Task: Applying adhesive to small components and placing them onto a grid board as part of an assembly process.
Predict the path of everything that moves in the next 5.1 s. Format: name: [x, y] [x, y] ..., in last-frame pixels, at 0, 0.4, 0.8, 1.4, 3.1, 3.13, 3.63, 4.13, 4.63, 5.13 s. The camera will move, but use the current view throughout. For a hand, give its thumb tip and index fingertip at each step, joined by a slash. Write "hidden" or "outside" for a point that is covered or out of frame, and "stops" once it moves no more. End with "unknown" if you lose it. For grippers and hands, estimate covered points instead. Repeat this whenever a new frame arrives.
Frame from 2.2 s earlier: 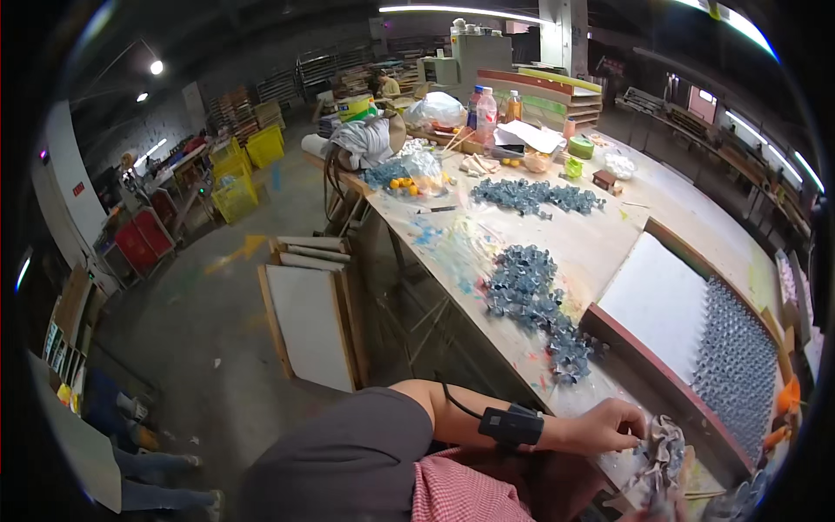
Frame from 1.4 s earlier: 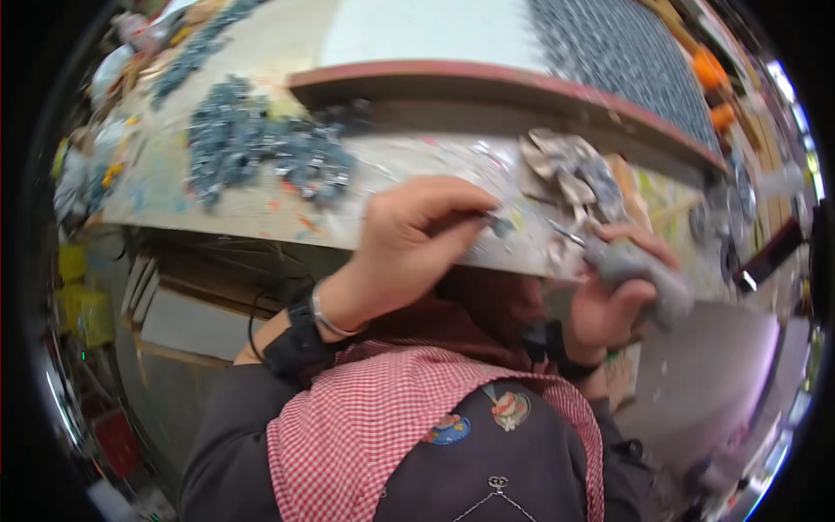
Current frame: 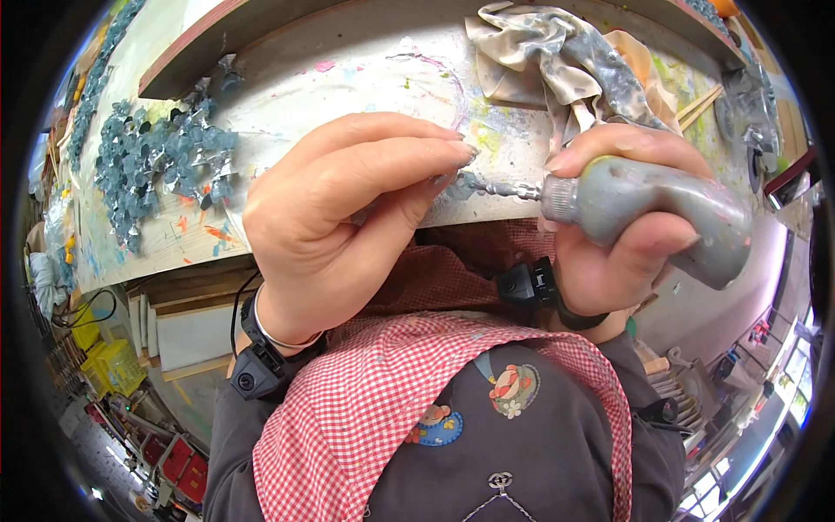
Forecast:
gray squeeze bottle with metal nozzle: [645, 204] [646, 209] [643, 208] [663, 240] [654, 240] [653, 240] [657, 241] [666, 236] [650, 222] [648, 217]
small blue-gray metal component: [461, 184] [461, 185] [462, 184] [470, 182] [478, 180] [478, 179] [478, 179] [474, 184] stops
left hand: [423, 179]/[447, 154] [423, 181]/[446, 157] [427, 183]/[447, 153] [423, 185]/[442, 166] [444, 208]/[458, 190] [444, 208]/[458, 189] [438, 205]/[461, 184] [426, 200]/[454, 169] [424, 185]/[443, 156] [426, 186]/[446, 157]
right hand: [701, 253]/[626, 112] [705, 264]/[627, 116] [701, 253]/[618, 114] [702, 317]/[665, 169] [706, 322]/[683, 184] [706, 322]/[683, 184] [702, 319]/[678, 178] [694, 324]/[675, 180] [690, 320]/[647, 146] [693, 284]/[629, 126]

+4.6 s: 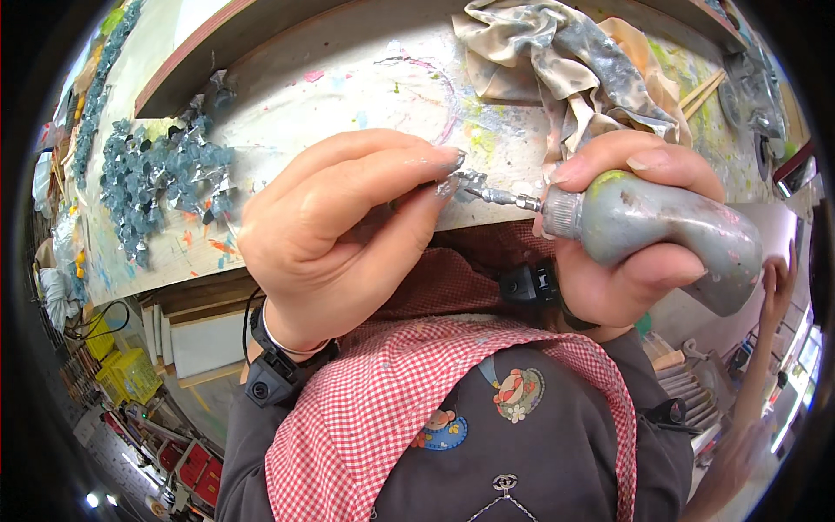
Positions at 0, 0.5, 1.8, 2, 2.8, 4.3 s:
gray squeeze bottle with metal nozzle: [652, 222] [651, 217] [653, 207] [663, 207] [676, 232] [666, 210]
left hand: [419, 191]/[435, 161] [422, 192]/[438, 162] [416, 195]/[431, 171] [419, 195]/[431, 171] [412, 190]/[411, 157] [411, 197]/[411, 191]
right hand: [697, 326]/[648, 140] [698, 290]/[628, 119] [701, 255]/[626, 114] [702, 256]/[633, 112] [711, 321]/[683, 152] [722, 272]/[648, 118]

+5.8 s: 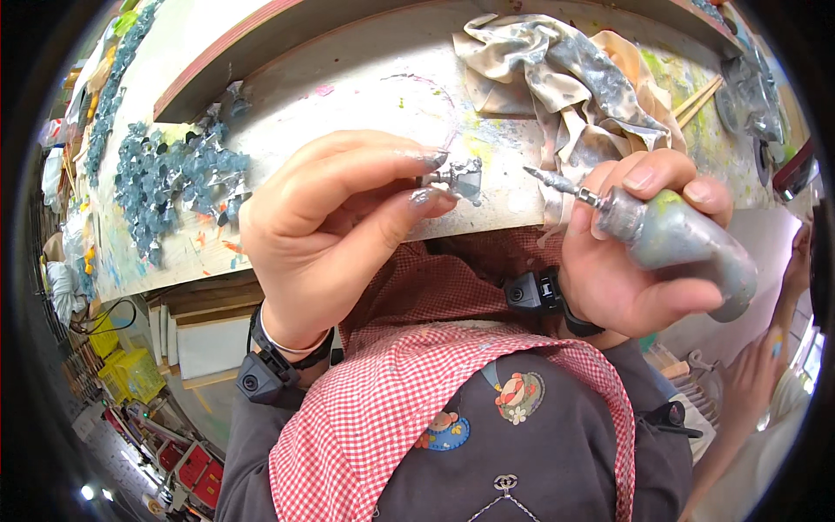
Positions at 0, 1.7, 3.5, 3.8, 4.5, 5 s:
gray squeeze bottle with metal nozzle: [678, 239] [648, 238] [645, 243] [645, 233] [647, 237] [653, 236]
small blue-gray metal component: [461, 176] [471, 192] stops
left hand: [404, 192]/[417, 162] [431, 216]/[442, 189] [427, 219]/[446, 191] unknown
right hand: [709, 316]/[697, 166] [703, 339]/[663, 187] [714, 338]/[698, 202] [714, 341]/[705, 207] [714, 340]/[711, 216] [717, 327]/[714, 201]

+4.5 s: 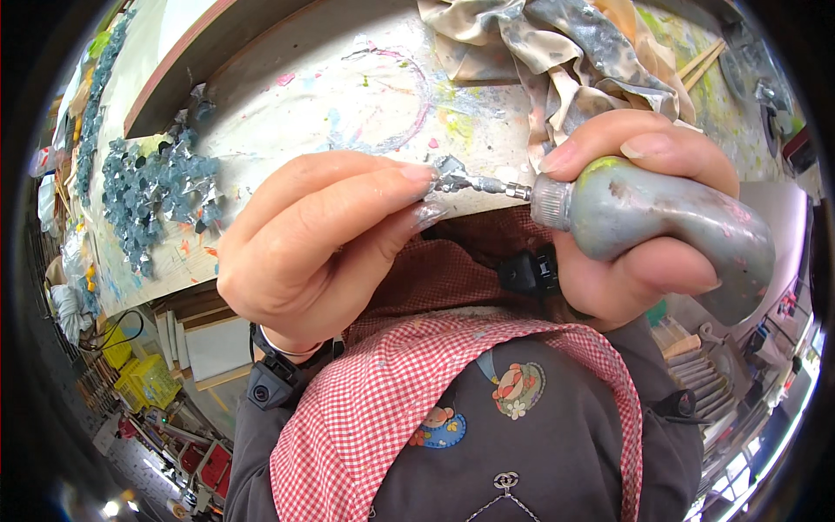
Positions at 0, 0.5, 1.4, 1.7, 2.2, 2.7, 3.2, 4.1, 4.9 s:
gray squeeze bottle with metal nozzle: [655, 215] [662, 214] [654, 202] [653, 203] [666, 194] [656, 200] [672, 221] [670, 198] [707, 232]
small blue-gray metal component: [449, 174] [446, 176] [448, 175] [446, 174] [447, 180] [447, 188] [445, 186] [441, 166] [400, 122]
left hand: [401, 205]/[408, 172] [400, 198]/[398, 167] [402, 171]/[396, 152] [399, 178]/[395, 159] [401, 179]/[400, 159] [409, 175]/[405, 159] [394, 162]/[392, 157] [383, 179]/[379, 152] [359, 163]/[338, 125]
right hand: [730, 332]/[727, 191] [733, 318]/[730, 174] [722, 307]/[644, 110] [728, 280]/[618, 89] [720, 269]/[621, 79] [739, 299]/[667, 95] [731, 319]/[695, 138] [739, 272]/[619, 84] [747, 304]/[707, 154]

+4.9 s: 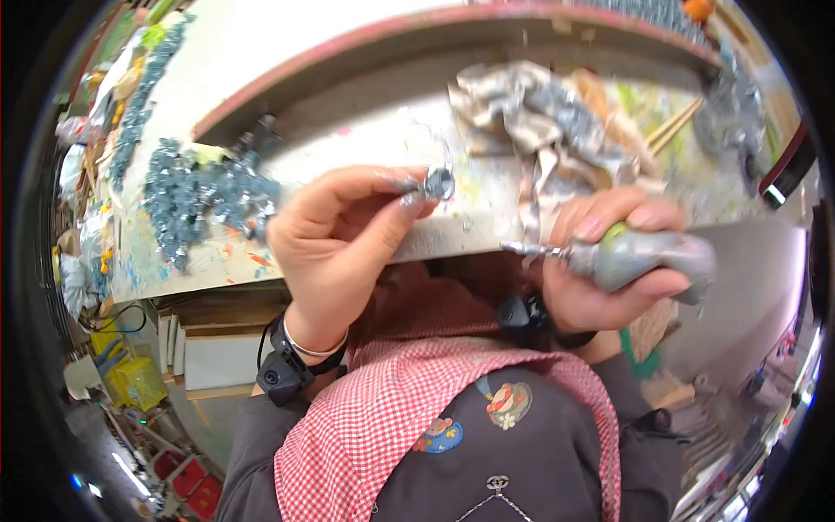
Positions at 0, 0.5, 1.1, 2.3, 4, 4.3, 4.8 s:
gray squeeze bottle with metal nozzle: [641, 257] [663, 270] [681, 263] [665, 263] [648, 279] stops
small blue-gray metal component: [437, 184] [346, 122] outside outside [453, 6] stops
left hand: [406, 207]/[398, 179] [355, 141]/[331, 124] [364, 1]/outside outside [440, 11]/[449, 6] [445, 8]/[447, 8] [434, 5]/outside
right hand: [682, 306]/[640, 204] [696, 285]/[652, 219] [706, 278]/[672, 221] [687, 282]/[654, 217] [660, 302]/[634, 232] stops

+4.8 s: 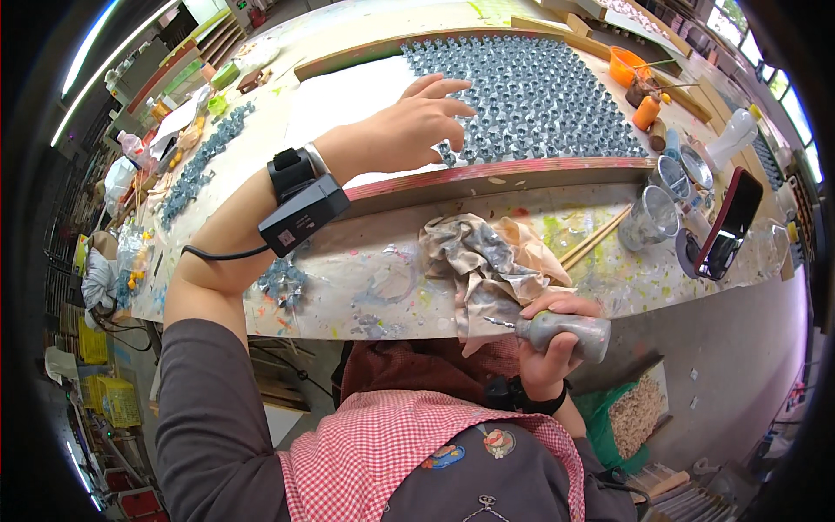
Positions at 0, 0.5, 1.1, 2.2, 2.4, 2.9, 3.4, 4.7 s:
gray squeeze bottle with metal nozzle: [565, 334] [571, 326] [586, 189] [528, 332] [529, 328] [510, 333] stops
small blue-gray metal component: hidden hidden [319, 258] [398, 295] [399, 301] [407, 310] [394, 298] [412, 317]
left hand: [436, 151]/[448, 148] [312, 224]/[313, 208] [314, 270]/[316, 252] [392, 320]/[392, 304] [393, 314]/[395, 296] [393, 316]/[404, 306] [387, 311]/[385, 289] [394, 322]/[399, 310]
right hand: [570, 345]/[561, 304] [588, 333]/[569, 298] [605, 170]/[573, 157] [535, 338]/[527, 294] [538, 339]/[527, 291] [523, 354]/[512, 295] [518, 374]/[502, 301] [529, 369]/[503, 298]

